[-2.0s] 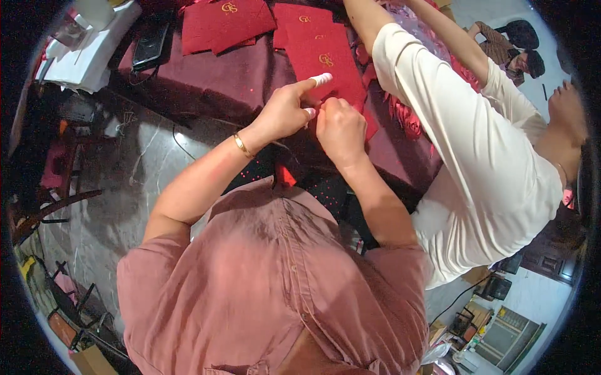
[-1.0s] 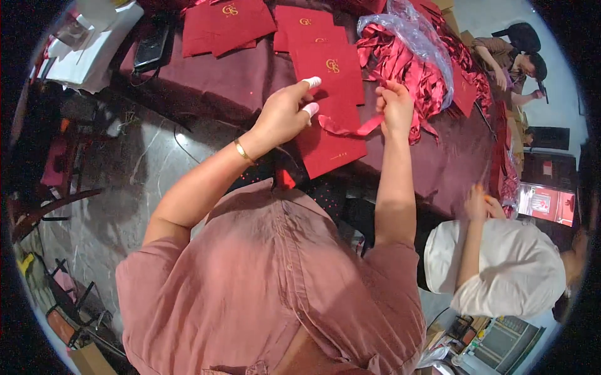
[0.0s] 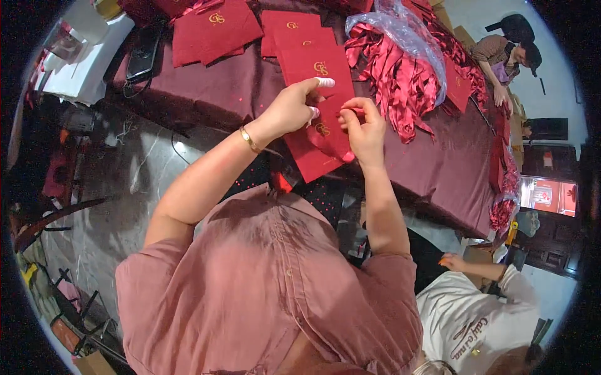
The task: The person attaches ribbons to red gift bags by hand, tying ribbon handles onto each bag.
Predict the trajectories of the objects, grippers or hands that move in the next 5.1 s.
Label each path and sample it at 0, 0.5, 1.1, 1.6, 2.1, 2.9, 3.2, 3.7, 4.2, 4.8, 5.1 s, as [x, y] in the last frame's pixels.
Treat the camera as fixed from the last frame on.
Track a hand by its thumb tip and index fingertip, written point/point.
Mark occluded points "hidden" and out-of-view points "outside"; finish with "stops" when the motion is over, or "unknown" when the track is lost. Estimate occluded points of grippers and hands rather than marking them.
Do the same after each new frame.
red gift bag with gold logo: [318, 140] [319, 141] [326, 144] [330, 135] [331, 156] [338, 153] [344, 147] [332, 145] [329, 120] [333, 126] [333, 129]
red satin ribbon: [343, 155] [340, 158] [335, 158] [344, 155] [349, 174] [350, 171] [350, 169] [331, 166] [328, 76] [328, 69] [334, 71]
red satin ribbon: hidden hidden hidden hidden hidden hidden hidden hidden hidden [398, 114] [387, 120]
left hand: [316, 114]/[332, 83] [317, 114]/[335, 80] [322, 117]/[340, 83] [319, 112]/[329, 76] [323, 117]/[357, 81] [309, 150]/[346, 119] [313, 116]/[327, 90] [311, 101]/[305, 105] [309, 92]/[305, 61] [308, 115]/[324, 84] [308, 116]/[323, 87]
right hand: [342, 111]/[345, 109] [343, 109]/[347, 106] [341, 108]/[346, 104] [363, 103]/[357, 99] [358, 117]/[362, 129] [370, 118]/[375, 132] [382, 119]/[383, 134] [358, 147]/[360, 132] [368, 148]/[361, 124] [393, 124]/[391, 120] [360, 124]/[358, 120]

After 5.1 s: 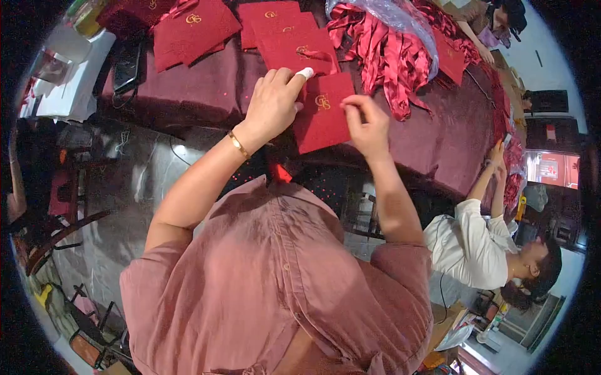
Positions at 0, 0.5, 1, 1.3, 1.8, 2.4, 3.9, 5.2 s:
red gift bag with gold logo: [322, 112] [321, 124] [320, 125] [331, 126] [324, 125] [323, 127] [322, 128] [322, 133]
red satin ribbon: [316, 54] [312, 59] [310, 57] [305, 54] [299, 59] [302, 60] [301, 59] [301, 65]
red satin ribbon: [377, 97] [360, 96] [358, 94] [355, 89] [338, 110] [356, 101] [368, 111] [326, 124]
left hand: [296, 103]/[307, 71] [298, 104]/[305, 62] [298, 105]/[311, 64] [298, 111]/[316, 73] [301, 112]/[298, 77] [302, 112]/[296, 79] [299, 111]/[297, 84] [312, 111]/[327, 68]
right hand: [350, 105]/[348, 101] [320, 106]/[320, 99] [314, 103]/[318, 95] [317, 106]/[318, 101] [344, 89]/[348, 82] [410, 90]/[404, 84] [431, 111]/[430, 104] [338, 101]/[344, 107]

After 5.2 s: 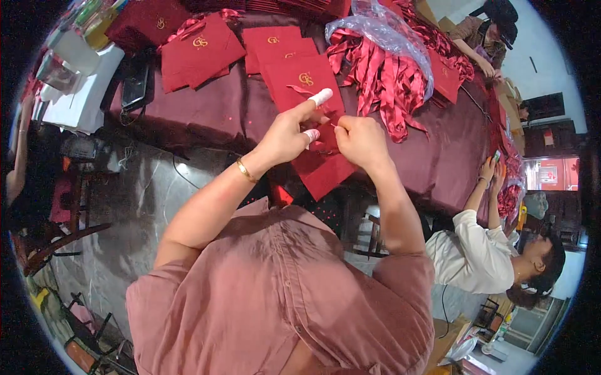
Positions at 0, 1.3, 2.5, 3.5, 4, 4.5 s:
red gift bag with gold logo: [322, 157] [352, 143] [340, 145] [340, 148] [352, 144] [278, 70]
red satin ribbon: [302, 91] [349, 109] [336, 109] [337, 112] [293, 101] [258, 34]
red satin ribbon: [326, 148] [356, 161] [341, 155] [340, 162] [291, 130] [265, 37]
left hand: [313, 136]/[326, 94] [314, 126]/[337, 96] [309, 109]/[303, 96] [309, 112]/[308, 98] [268, 81]/[255, 53] [243, 93]/[196, 60]
right hand: [338, 126]/[343, 131] [391, 118]/[391, 108] [386, 127]/[388, 117] [384, 129]/[386, 119] [396, 132]/[401, 123] [327, 93]/[334, 82]

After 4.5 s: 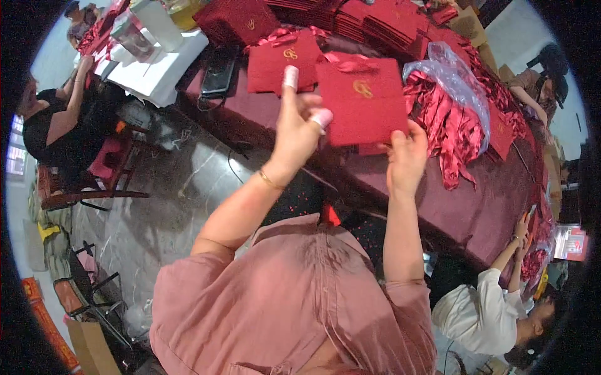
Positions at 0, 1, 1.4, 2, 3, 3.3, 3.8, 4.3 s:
red gift bag with gold logo: [362, 101] [293, 64] stops
red gift bag with gold logo: [385, 120] [385, 120] [399, 132] [394, 158] [382, 173] [380, 180] [385, 179] [381, 175]
red satin ribbon: [347, 62] [279, 36] stops
red satin ribbon: [353, 67] [283, 41] stops
red satin ribbon: hidden hidden [428, 152] [432, 143] [418, 144] [420, 144] [418, 145] [412, 144]
left hand: [328, 114]/[289, 70] [318, 94]/[324, 73] [370, 124]/[382, 95] [365, 142]/[378, 105] [364, 156]/[381, 117] [361, 158]/[372, 121] [368, 158]/[382, 123] [363, 150]/[365, 120]
right hand: [399, 131]/[406, 122] [424, 157]/[422, 150] [424, 168]/[425, 165] [412, 153]/[414, 149] [380, 148]/[383, 139] [379, 155]/[383, 147] [377, 151]/[381, 146] [415, 151]/[418, 151]

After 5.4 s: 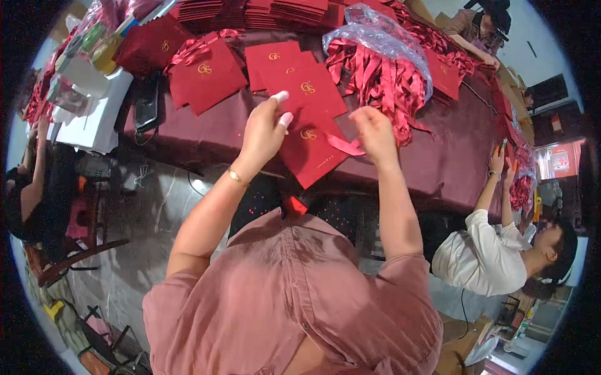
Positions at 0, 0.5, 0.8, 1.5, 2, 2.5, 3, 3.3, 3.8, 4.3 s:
red gift bag with gold logo: [313, 144] [311, 151] [311, 154] [317, 133] [331, 144] [346, 139] [342, 145] [344, 148] [330, 154] [328, 155]
red satin ribbon: [344, 146] [331, 152] [325, 147] [337, 102] [348, 113] [360, 125] [354, 138] [343, 160] [330, 170] [328, 170]
left hand: [291, 117]/[285, 97] [303, 125]/[308, 87] [304, 131]/[310, 87] [284, 110]/[275, 76] [291, 121]/[312, 87] [308, 151]/[312, 135] [302, 162]/[323, 117] [296, 157]/[325, 122] [298, 122]/[293, 131] [292, 123]/[286, 134]
right hand: [356, 113]/[351, 117] [319, 121]/[325, 123] [319, 122]/[326, 124] [351, 116]/[347, 109] [354, 127]/[350, 113] [374, 124]/[372, 110] [366, 130]/[364, 117] [367, 132]/[364, 120] [358, 137]/[353, 125] [357, 139]/[352, 126]

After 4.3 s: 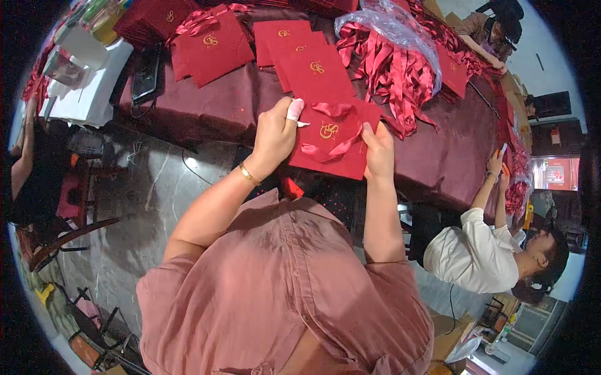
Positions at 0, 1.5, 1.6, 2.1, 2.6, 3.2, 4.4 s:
red gift bag with gold logo: [332, 137] [325, 100] [325, 100] [329, 124] [329, 133] [328, 141] [332, 140]
red satin ribbon: [332, 152] [316, 62] [319, 62] [331, 87] [324, 93] [320, 96] [326, 97]
red satin ribbon: hidden [368, 99] [369, 100] [382, 129] [376, 129] [373, 127] [349, 156]
left hand: [300, 100]/[292, 111] [289, 51]/[277, 30] [287, 58]/[277, 33] [306, 111]/[321, 79] [302, 117]/[303, 74] [301, 114]/[310, 83] [319, 110]/[325, 82]
right hand: [364, 123]/[360, 109] [365, 123]/[366, 120] [366, 123]/[366, 120] [337, 110]/[340, 108] [320, 114]/[326, 115] [321, 116]/[326, 114] [346, 112]/[346, 107]

